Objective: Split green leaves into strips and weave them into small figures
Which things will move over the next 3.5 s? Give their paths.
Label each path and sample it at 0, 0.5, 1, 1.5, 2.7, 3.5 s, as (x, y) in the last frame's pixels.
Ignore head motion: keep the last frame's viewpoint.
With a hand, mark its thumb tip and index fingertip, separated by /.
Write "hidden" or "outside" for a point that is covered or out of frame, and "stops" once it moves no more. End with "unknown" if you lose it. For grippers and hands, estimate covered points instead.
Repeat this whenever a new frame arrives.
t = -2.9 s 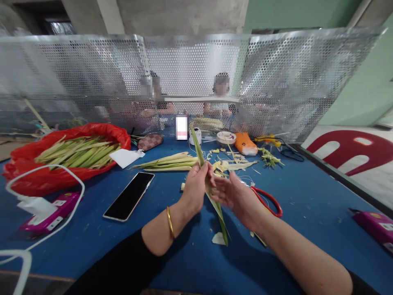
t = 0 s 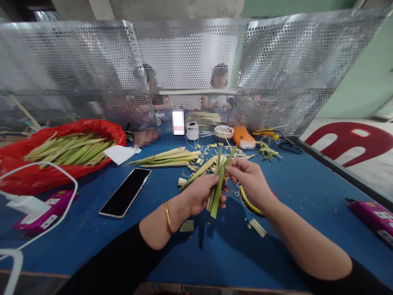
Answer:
bunch of green leaf strips: (215, 180) (216, 183) (216, 181) (207, 173) (222, 183) (209, 200)
left hand: (224, 175)/(229, 182) (222, 175)/(229, 181) (221, 168)/(223, 180) (207, 162)/(214, 169) (229, 175)/(230, 188) (226, 179)/(227, 187)
right hand: (225, 167)/(229, 172) (228, 170)/(230, 174) (225, 167)/(229, 170) (206, 208)/(212, 188) (229, 164)/(231, 167) (222, 175)/(224, 177)

